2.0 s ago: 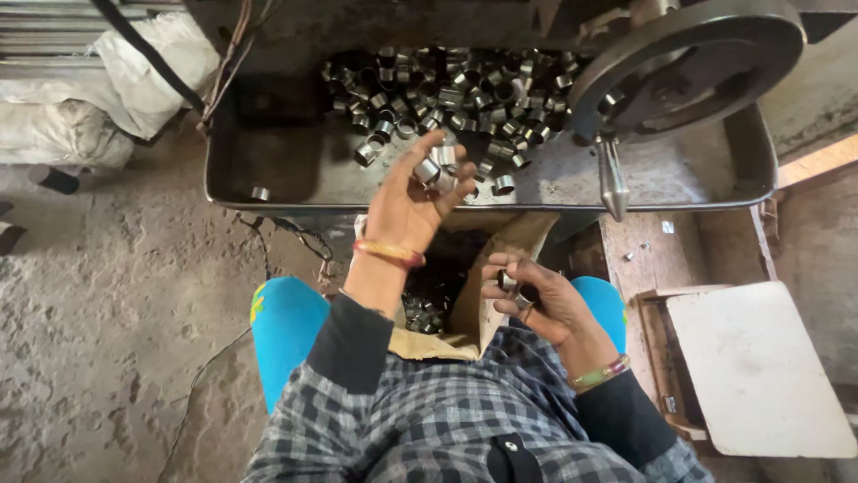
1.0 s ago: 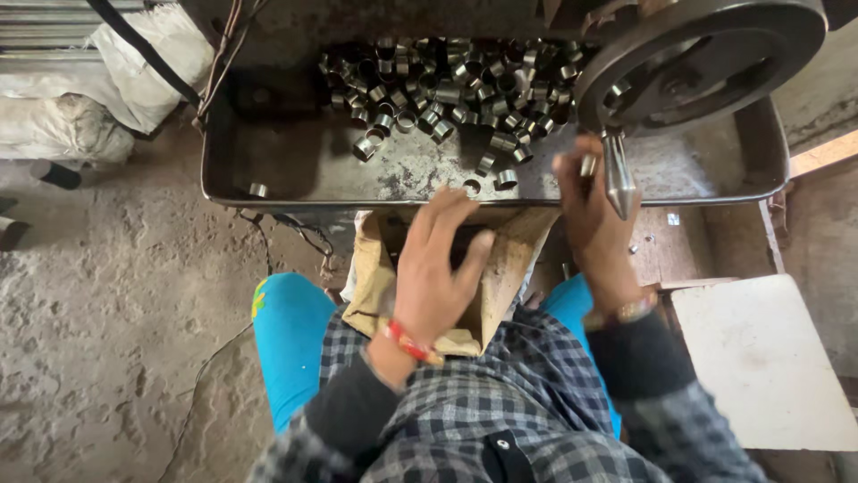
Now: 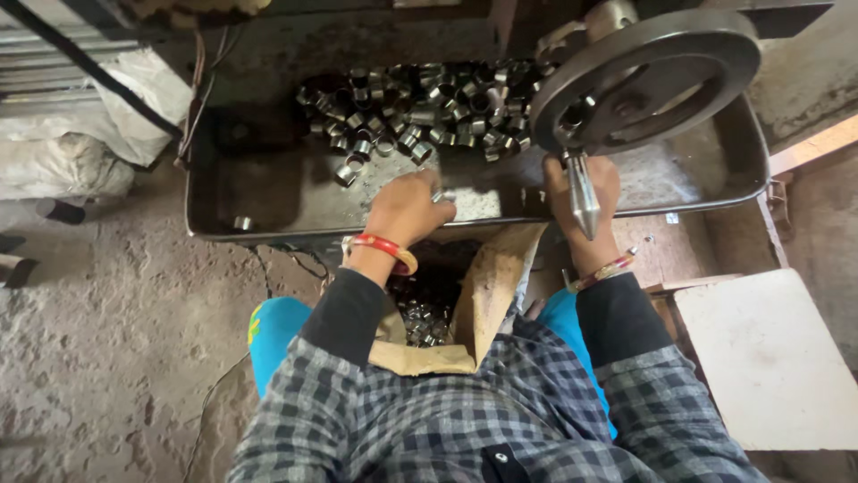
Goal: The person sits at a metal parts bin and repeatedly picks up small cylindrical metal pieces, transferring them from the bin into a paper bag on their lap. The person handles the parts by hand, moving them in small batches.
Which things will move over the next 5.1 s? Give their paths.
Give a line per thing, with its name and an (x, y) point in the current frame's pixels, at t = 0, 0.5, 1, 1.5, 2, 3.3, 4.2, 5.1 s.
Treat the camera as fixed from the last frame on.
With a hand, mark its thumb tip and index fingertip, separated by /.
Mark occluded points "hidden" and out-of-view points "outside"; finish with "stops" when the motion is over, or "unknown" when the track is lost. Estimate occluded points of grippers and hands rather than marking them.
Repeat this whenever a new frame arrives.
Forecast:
handful of steel rings: (440, 197) (427, 215) (418, 299) (434, 304) hidden hidden hidden hidden
handful of steel rings: hidden hidden hidden hidden (401, 138) (386, 201) (426, 277) hidden
few steel rings: hidden hidden hidden hidden hidden hidden (527, 185) (439, 268)
left hand: (451, 208)/(435, 188) (415, 177)/(437, 177) (398, 257)/(443, 254) (451, 304)/(437, 270) (465, 181)/(435, 131) (366, 178)/(385, 167) (419, 311)/(435, 265) (408, 287)/(427, 289)
right hand: (549, 160)/(564, 174) (551, 158)/(559, 170) (553, 154)/(557, 163) (542, 157)/(542, 154) (571, 168)/(586, 166) (552, 167)/(574, 170) (509, 201)/(515, 176) (418, 276)/(420, 265)

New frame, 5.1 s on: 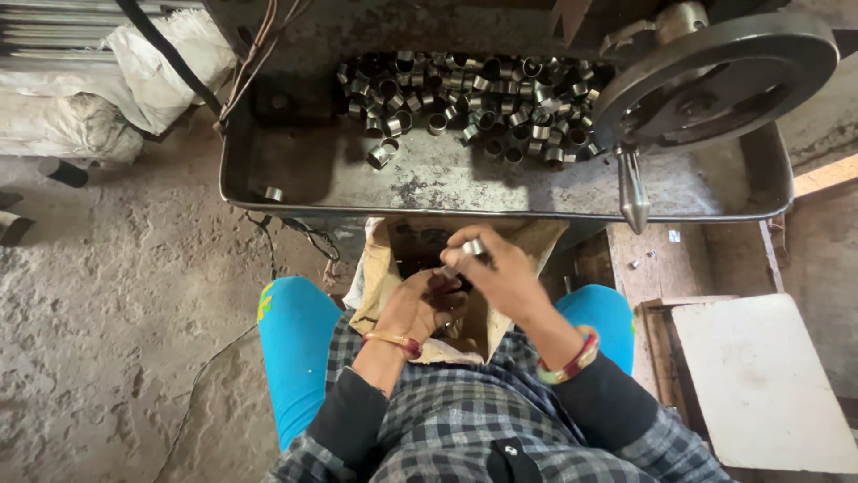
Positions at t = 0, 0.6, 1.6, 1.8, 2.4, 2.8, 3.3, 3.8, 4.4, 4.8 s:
few steel rings: (471, 250) (440, 289) hidden hidden hidden hidden hidden hidden hidden hidden
handful of steel rings: hidden hidden (550, 147) (555, 143) (592, 157) (547, 250) (474, 272) (507, 276) (488, 300) (518, 288)
few steel rings: hidden hidden hidden hidden hidden hidden (449, 308) (441, 303) (449, 292) (446, 288)
left hand: (430, 268)/(448, 273) (432, 276)/(448, 264) (439, 356)/(440, 332) (444, 356)/(439, 345) (440, 312)/(447, 312) (455, 383)/(459, 372) (442, 282)/(466, 281) (434, 286)/(449, 273) (472, 302)/(468, 276) (454, 293)/(446, 256)
right hand: (450, 255)/(450, 246) (467, 233)/(473, 200) (536, 158)/(548, 128) (539, 155)/(552, 132) (631, 128)/(611, 127) (561, 231)/(543, 203) (473, 289)/(476, 256) (519, 265)/(510, 244) (487, 290)/(479, 279) (522, 274)/(508, 266)

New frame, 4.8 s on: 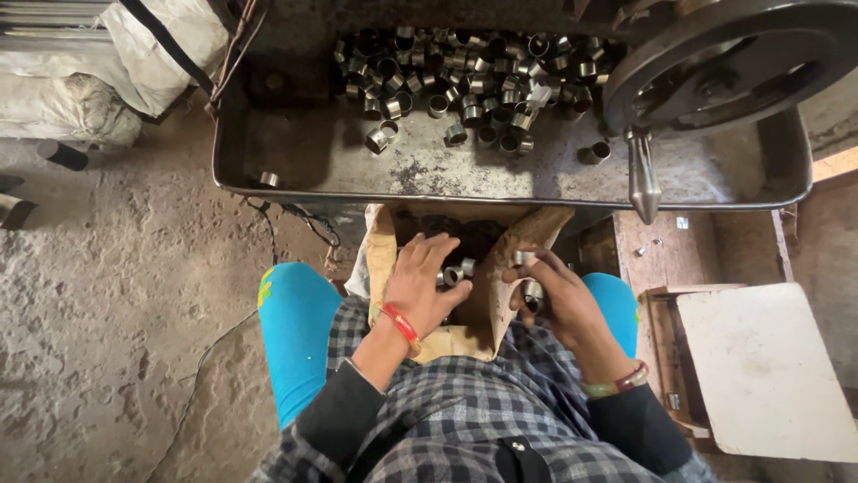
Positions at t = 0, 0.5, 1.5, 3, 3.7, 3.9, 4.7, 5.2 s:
handful of steel rings: (528, 276) (541, 295) (525, 299) (531, 290) (538, 296) (529, 299) (520, 303) (516, 307)
handful of steel rings: hidden (385, 118) (406, 160) hidden hidden hidden hidden hidden
handful of steel rings: hidden hidden hidden hidden hidden hidden (441, 210) (454, 263)
left hand: (464, 279)/(456, 242) (398, 142)/(383, 88) (400, 182)/(401, 138) (421, 149)/(380, 105) (405, 177)/(386, 136) (397, 180)/(373, 131) (413, 187)/(446, 180) (452, 286)/(461, 248)
right hand: (533, 262)/(519, 254) (543, 296)/(530, 276) (530, 301)/(516, 285) (537, 300)/(527, 285) (544, 306)/(535, 293) (533, 308)/(523, 293) (525, 308)/(514, 296) (523, 310)/(512, 299)

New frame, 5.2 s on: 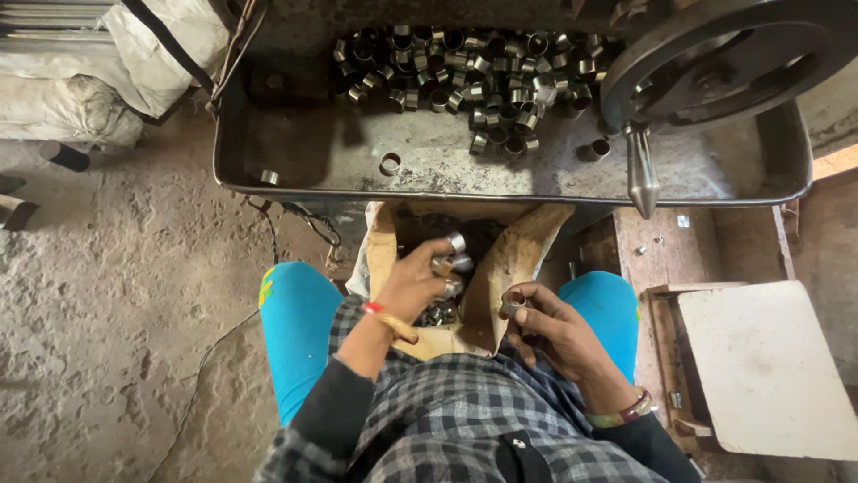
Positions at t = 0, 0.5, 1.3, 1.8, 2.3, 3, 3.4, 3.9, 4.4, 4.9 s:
handful of steel rings: (512, 307) (504, 310) (510, 286) hidden hidden hidden hidden hidden hidden hidden
handful of steel rings: (450, 264) (453, 287) hidden hidden hidden hidden hidden hidden hidden hidden
handful of steel rings: hidden hidden (493, 136) (496, 117) (474, 128) (447, 271) hidden hidden hidden hidden
handful of steel rings: hidden hidden hidden hidden hidden hidden hidden (445, 122) (452, 166) (463, 258)
handful of steel rings: hidden hidden hidden hidden hidden hidden hidden (532, 125) (588, 134) (552, 232)
left hand: (449, 287)/(457, 249) (459, 278)/(467, 277) (425, 174)/(384, 140) (512, 170)/(514, 119) (467, 124)/(468, 96) (466, 265)/(472, 247) (444, 121)/(406, 70) (438, 136)/(445, 108) (419, 149)/(449, 147) (451, 241)/(460, 243)
right hand: (520, 311)/(508, 299) (512, 298)/(487, 295) (490, 282)/(499, 249) (544, 165)/(573, 115) (555, 138)/(561, 130) (540, 165)/(544, 147) (501, 170)/(526, 106) (518, 162)/(525, 112) (623, 120)/(598, 113) (569, 207)/(543, 198)

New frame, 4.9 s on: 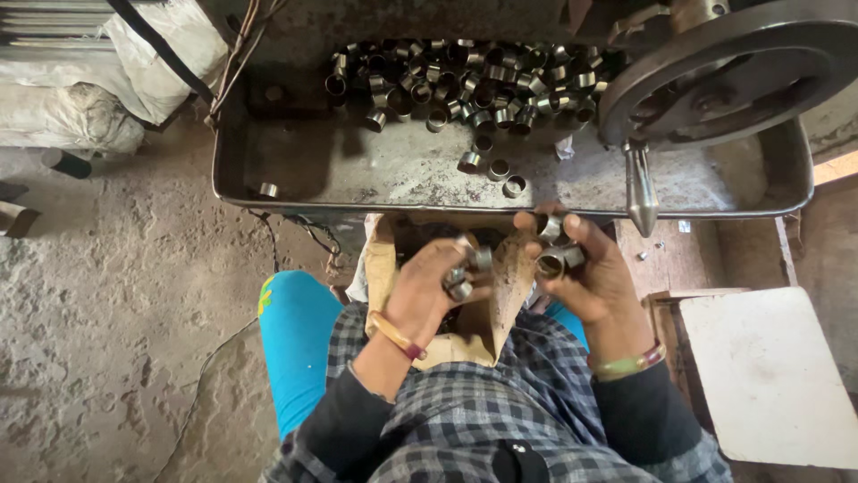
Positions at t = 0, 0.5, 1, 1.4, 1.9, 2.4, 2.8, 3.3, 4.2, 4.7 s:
handful of steel rings: (554, 246) (524, 281) (509, 281) (490, 284) hidden hidden hidden hidden hidden hidden
handful of steel rings: hidden hidden hidden hidden hidden hidden (436, 135) (435, 150) (456, 263) (435, 282)
few steel rings: hidden hidden hidden hidden hidden hidden hidden hidden (659, 210) (540, 276)
left hand: (453, 253)/(462, 255) (449, 298)/(436, 299) (476, 290)/(456, 277) (482, 260)/(472, 256) (456, 118)/(418, 84) (459, 126)/(425, 95) (450, 123)/(444, 117) (419, 156)/(423, 114) (445, 280)/(462, 243) (443, 273)/(451, 258)
right hand: (570, 220)/(545, 211) (553, 254)/(520, 243) (546, 248)/(507, 245) (512, 262)/(491, 258) (574, 286)/(568, 277) (777, 263)/(754, 258) (544, 155)/(577, 100) (548, 162)/(555, 149) (674, 188)/(667, 179) (543, 255)/(531, 247)

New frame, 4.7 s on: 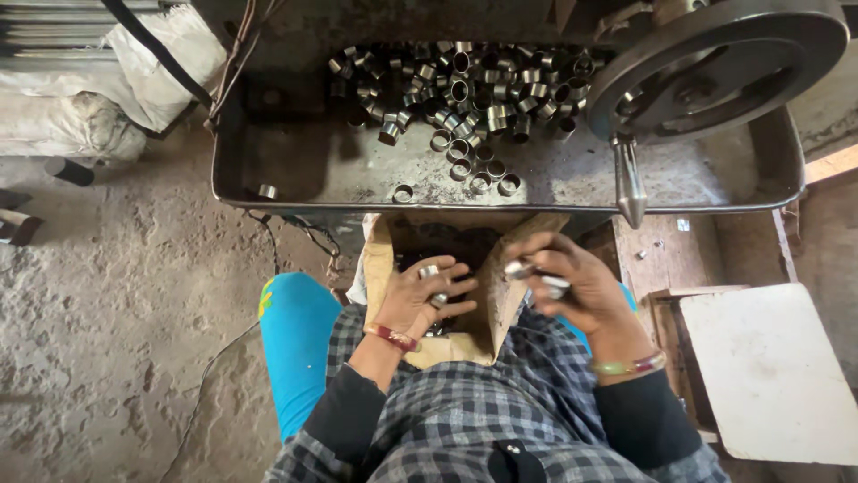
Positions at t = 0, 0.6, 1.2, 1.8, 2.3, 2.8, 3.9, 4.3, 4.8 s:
few steel rings: (536, 276) (488, 257) hidden hidden hidden hidden hidden hidden hidden
handful of steel rings: hidden hidden hidden (379, 103) (379, 135) (418, 160) (425, 280) hidden hidden
few steel rings: hidden hidden hidden hidden hidden (502, 169) (543, 234) (462, 274) (440, 284)
left hand: (441, 276)/(449, 261) (424, 267)/(446, 262) (432, 280)/(429, 264) (417, 131)/(381, 92) (390, 115)/(388, 102) (401, 158)/(413, 135) (436, 288)/(430, 275) (430, 272)/(443, 272) (427, 270)/(438, 258)
right hand: (539, 256)/(527, 248) (476, 266)/(468, 243) (621, 266)/(621, 253) (705, 271)/(733, 262) (520, 197)/(536, 157) (493, 182)/(501, 164) (552, 219)/(544, 203) (470, 272)/(468, 250) (459, 188)/(469, 151)

